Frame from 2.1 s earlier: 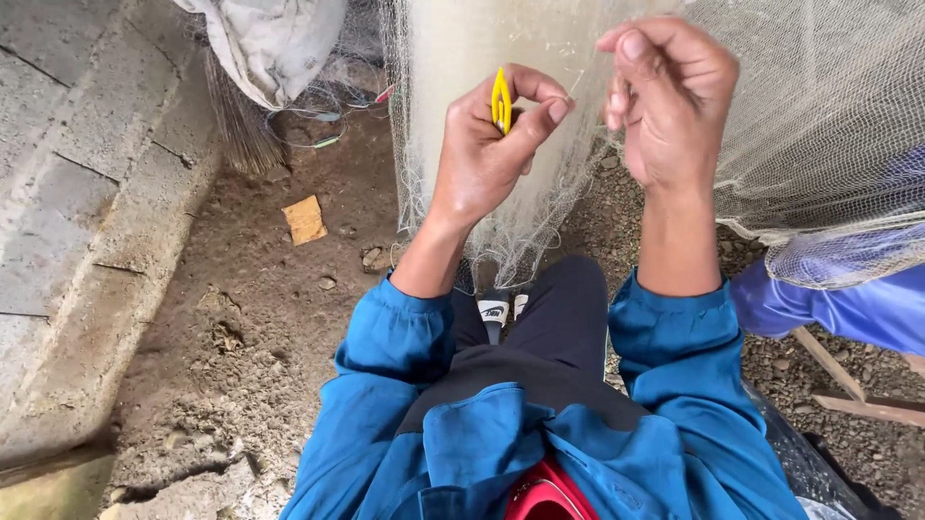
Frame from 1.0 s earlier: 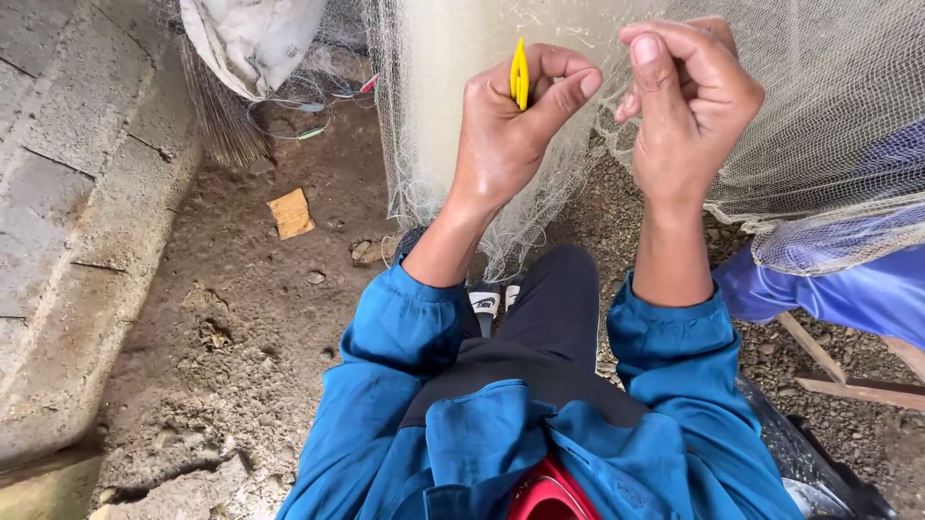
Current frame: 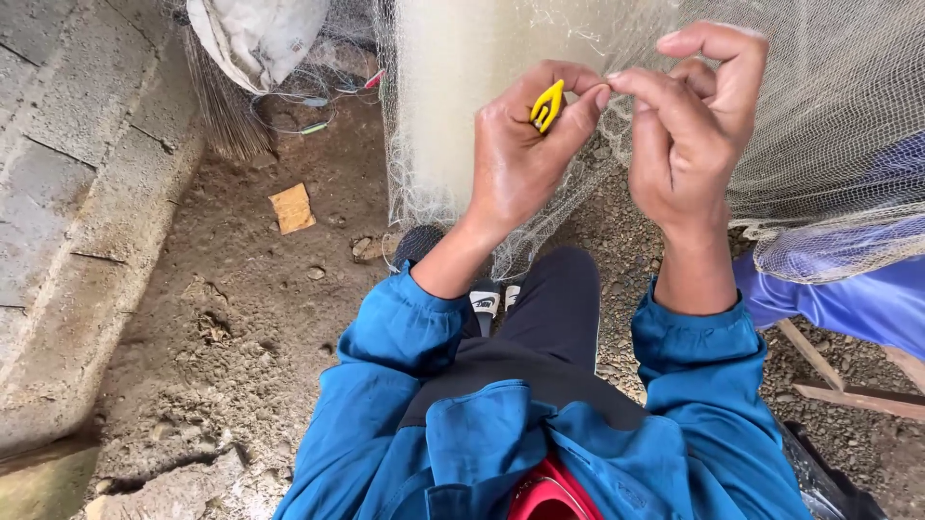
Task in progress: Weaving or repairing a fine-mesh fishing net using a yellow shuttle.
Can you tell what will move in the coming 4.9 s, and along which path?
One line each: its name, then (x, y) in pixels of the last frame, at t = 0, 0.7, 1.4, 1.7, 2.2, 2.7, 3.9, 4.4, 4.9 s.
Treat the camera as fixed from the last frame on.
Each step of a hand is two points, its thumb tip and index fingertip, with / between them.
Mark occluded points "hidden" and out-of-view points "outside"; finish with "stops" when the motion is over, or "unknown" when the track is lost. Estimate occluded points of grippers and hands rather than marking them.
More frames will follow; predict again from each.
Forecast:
yellow netting shuttle: (546, 108) (553, 181) (581, 95) (615, 91) (587, 282) (525, 298) (530, 259) (565, 336) (586, 305)
white fine-mesh fishing net: (503, 113) (512, 107) (518, 103) (507, 101) (485, 102) (465, 120) stops
left hand: (601, 100)/(604, 95) (543, 188)/(562, 152) (609, 105)/(633, 89) (635, 106)/(674, 68) (605, 286)/(607, 290) (546, 297)/(550, 286) (518, 272)/(548, 243) (550, 326)/(582, 316) (578, 305)/(607, 292)
right hand: (643, 83)/(614, 73) (634, 93)/(638, 93) (647, 110)/(653, 106) (622, 105)/(626, 122) (568, 89)/(569, 87) (567, 107)/(566, 104) (618, 116)/(618, 113) (620, 107)/(624, 101) (604, 127)/(592, 119)

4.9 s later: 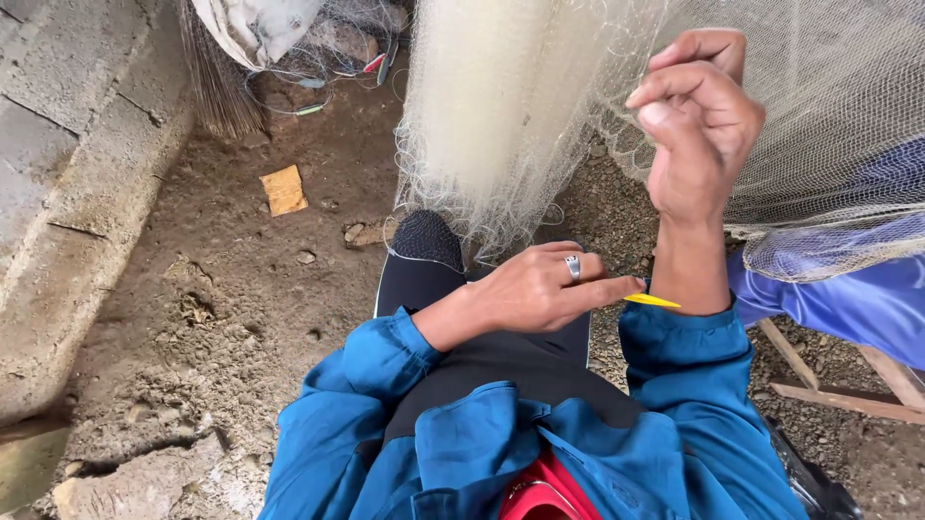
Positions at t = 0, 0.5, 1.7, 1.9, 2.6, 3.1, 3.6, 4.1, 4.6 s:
yellow netting shuttle: (614, 293) (622, 299) (680, 58) (752, 19) (498, 96) (593, 223) (563, 300) (595, 390) (517, 340)
white fine-mesh fishing net: (506, 101) (514, 102) (497, 100) (459, 96) (525, 55) (513, 94) (509, 96) (510, 94) (502, 92)
left hand: (605, 293)/(637, 280) (604, 284)/(637, 277) (664, 73)/(664, 52) (716, 49)/outside (570, 95)/(600, 82) (627, 287)/(630, 289) (607, 333)/(601, 327) (620, 429)/(636, 428) (517, 345)/(518, 341)
right hand: (649, 115)/(638, 106) (657, 97)/(661, 90) (625, 102)/(632, 102) (620, 76)/(648, 120) (649, 88)/(651, 87) (631, 105)/(629, 105) (608, 121)/(613, 116) (611, 119)/(612, 119) (595, 89)/(613, 95)

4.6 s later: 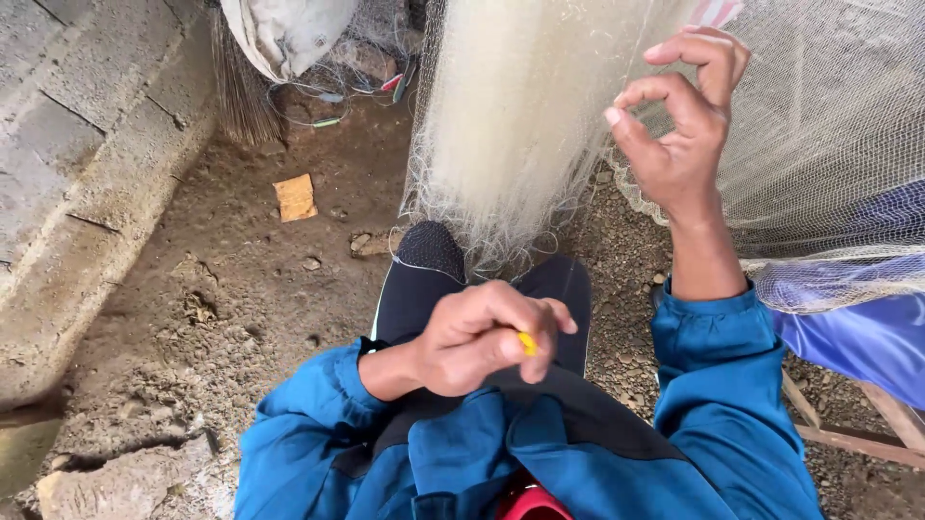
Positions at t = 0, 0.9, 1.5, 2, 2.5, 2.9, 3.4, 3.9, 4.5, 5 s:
yellow netting shuttle: (523, 342) (733, 394) (512, 372) (518, 130) (617, 114) (631, 123) (691, 186) (607, 344) (570, 168) (607, 57)
white fine-mesh fishing net: (520, 110) (509, 107) (515, 107) (538, 104) (546, 104) (548, 105) (553, 105) (537, 121) (553, 115) (570, 106)
left hand: (523, 347)/(524, 343) (723, 403)/(758, 396) (523, 374)/(538, 363) (515, 144)/(541, 113) (629, 123)/(662, 94) (651, 131)/(674, 117) (703, 217)/(705, 238) (635, 352)/(642, 348) (630, 181)/(633, 148) (663, 71)/(663, 79)
right hand: (609, 111)/(626, 117) (586, 128)/(595, 121) (657, 107)/(665, 113) (690, 109)/(686, 110) (713, 115)/(701, 118) (723, 136)/(706, 143) (687, 129)/(673, 127) (690, 125)/(678, 130) (695, 114)/(697, 119) (677, 104)/(681, 109)

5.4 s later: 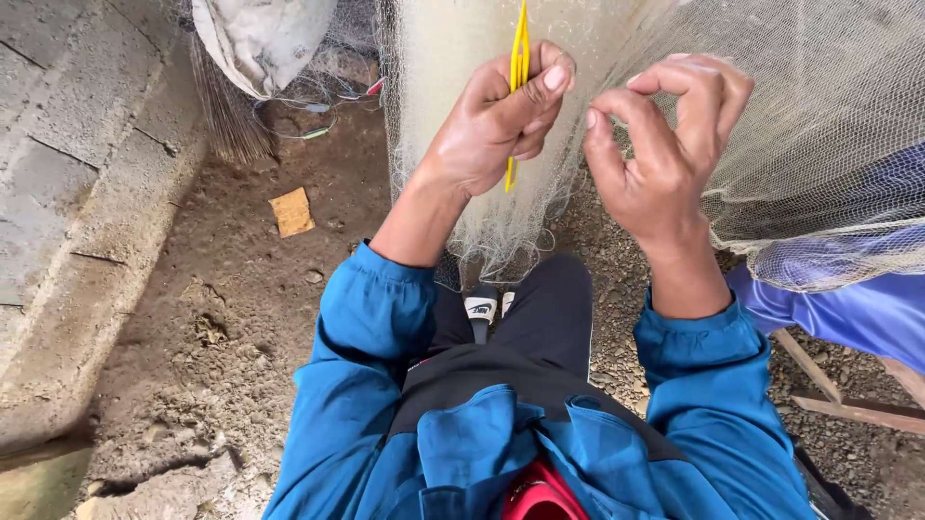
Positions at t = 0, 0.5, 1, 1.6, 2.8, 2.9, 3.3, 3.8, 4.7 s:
yellow netting shuttle: (517, 90) (499, 92) (502, 247) (426, 189) (497, 259) (495, 255) (386, 178) (468, 145) (527, 122)
left hand: (558, 76)/(567, 86) (546, 106)/(557, 91) (531, 232)/(523, 225) (448, 165)/(436, 188) (532, 241)/(509, 254) (532, 240)/(509, 256) (374, 195)/(411, 112) (485, 130)/(508, 100) (560, 118)/(593, 108)
right hand: (595, 107)/(596, 110) (586, 102)/(585, 106) (572, 121)/(571, 121) (578, 121)/(574, 131) (578, 123)/(579, 122) (575, 123)/(588, 119) (590, 108)/(588, 110) (635, 89)/(620, 113) (631, 111)/(598, 121)

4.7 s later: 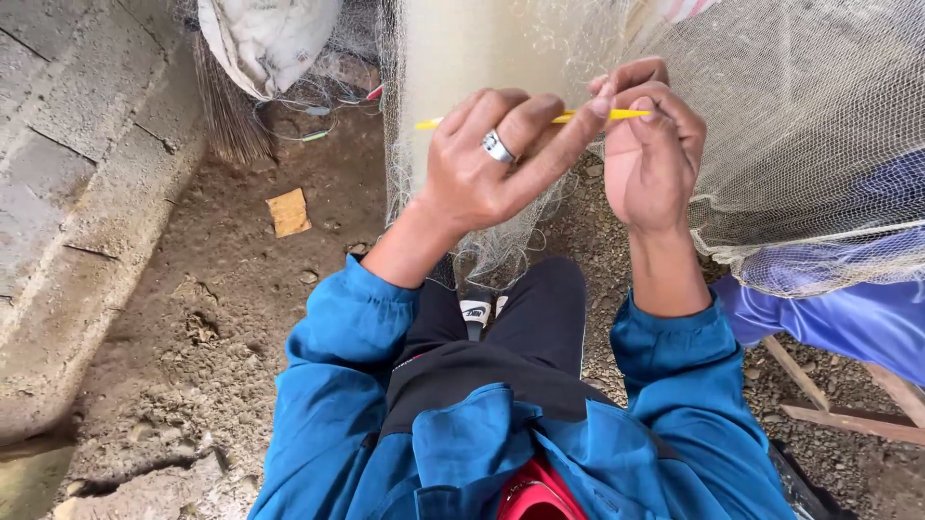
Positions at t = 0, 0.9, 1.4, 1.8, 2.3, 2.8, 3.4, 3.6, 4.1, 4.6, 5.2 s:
yellow netting shuttle: (535, 118) (597, 344) (578, 355) (554, 358) (562, 371) (702, 396) (727, 364) (730, 358) (540, 376) (571, 118) (612, 206)
white fine-mesh fishing net: (499, 113) (488, 119) (485, 120) (487, 123) (475, 128) (483, 142) (482, 138) (485, 133) (488, 114) (503, 109) (511, 96)
left hand: (566, 115)/(600, 105) (635, 360)/(636, 363) (604, 372)/(618, 365) (573, 357)/(578, 350) (587, 377)/(594, 367) (739, 414)/(757, 394) (755, 377)/(784, 366) (758, 372)/(786, 355) (553, 378)/(563, 365) (577, 122)/(582, 92) (628, 240)/(626, 246)
right hand: (636, 111)/(603, 120) (612, 121)/(590, 119) (601, 123)/(606, 126) (573, 128)/(578, 132) (574, 141)/(624, 140) (660, 132)/(756, 96) (647, 150)/(704, 78) (652, 160)/(708, 98) (629, 128)/(645, 118) (612, 121)/(623, 123) (628, 106)/(631, 104)

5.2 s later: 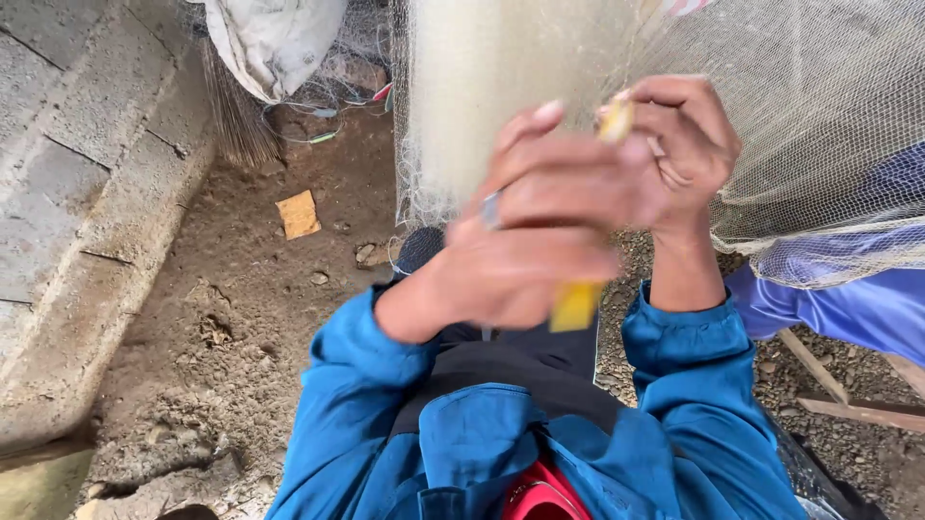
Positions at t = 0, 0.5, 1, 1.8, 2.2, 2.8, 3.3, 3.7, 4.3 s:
yellow netting shuttle: (596, 217) (408, 210) (335, 170) (486, 316) (512, 316) (550, 108) (644, 104) (738, 38) (497, 62)
white fine-mesh fishing net: (499, 104) (504, 105) (493, 116) (514, 103) (520, 104) (540, 98) (524, 96) (480, 92) (531, 88)
left hand: (613, 250)/(611, 256) (346, 233)/(342, 223) (286, 216)/(275, 185) (510, 324)/(523, 311) (512, 311)/(535, 299) (570, 109)/(609, 88) (620, 119)/(662, 86) (717, 69)/(748, 4) (573, 74)/(589, 68)
right hand: (617, 110)/(620, 108) (641, 106)/(639, 100) (602, 103)/(598, 99) (632, 114)/(632, 100) (642, 106)/(644, 104) (653, 113)/(661, 113) (617, 126)/(632, 121) (634, 106)/(644, 116) (643, 105)/(650, 98)

